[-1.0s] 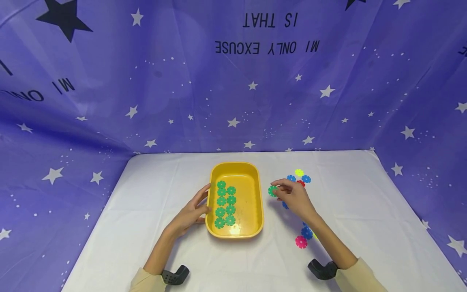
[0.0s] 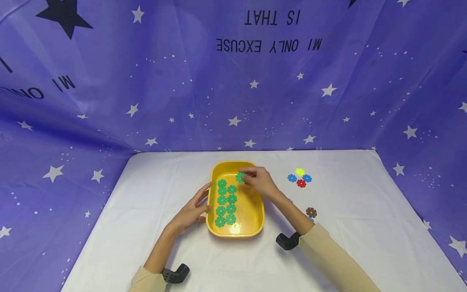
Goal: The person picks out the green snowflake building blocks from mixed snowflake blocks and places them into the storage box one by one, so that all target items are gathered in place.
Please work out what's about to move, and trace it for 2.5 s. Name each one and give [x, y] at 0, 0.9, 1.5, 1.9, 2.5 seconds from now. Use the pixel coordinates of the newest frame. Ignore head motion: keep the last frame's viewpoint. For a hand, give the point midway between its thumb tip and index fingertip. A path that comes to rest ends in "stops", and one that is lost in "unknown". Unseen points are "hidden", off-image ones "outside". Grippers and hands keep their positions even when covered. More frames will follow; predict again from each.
green snowflake block: [240, 178] [233, 179] stops
right hand: [240, 175] [232, 177] stops

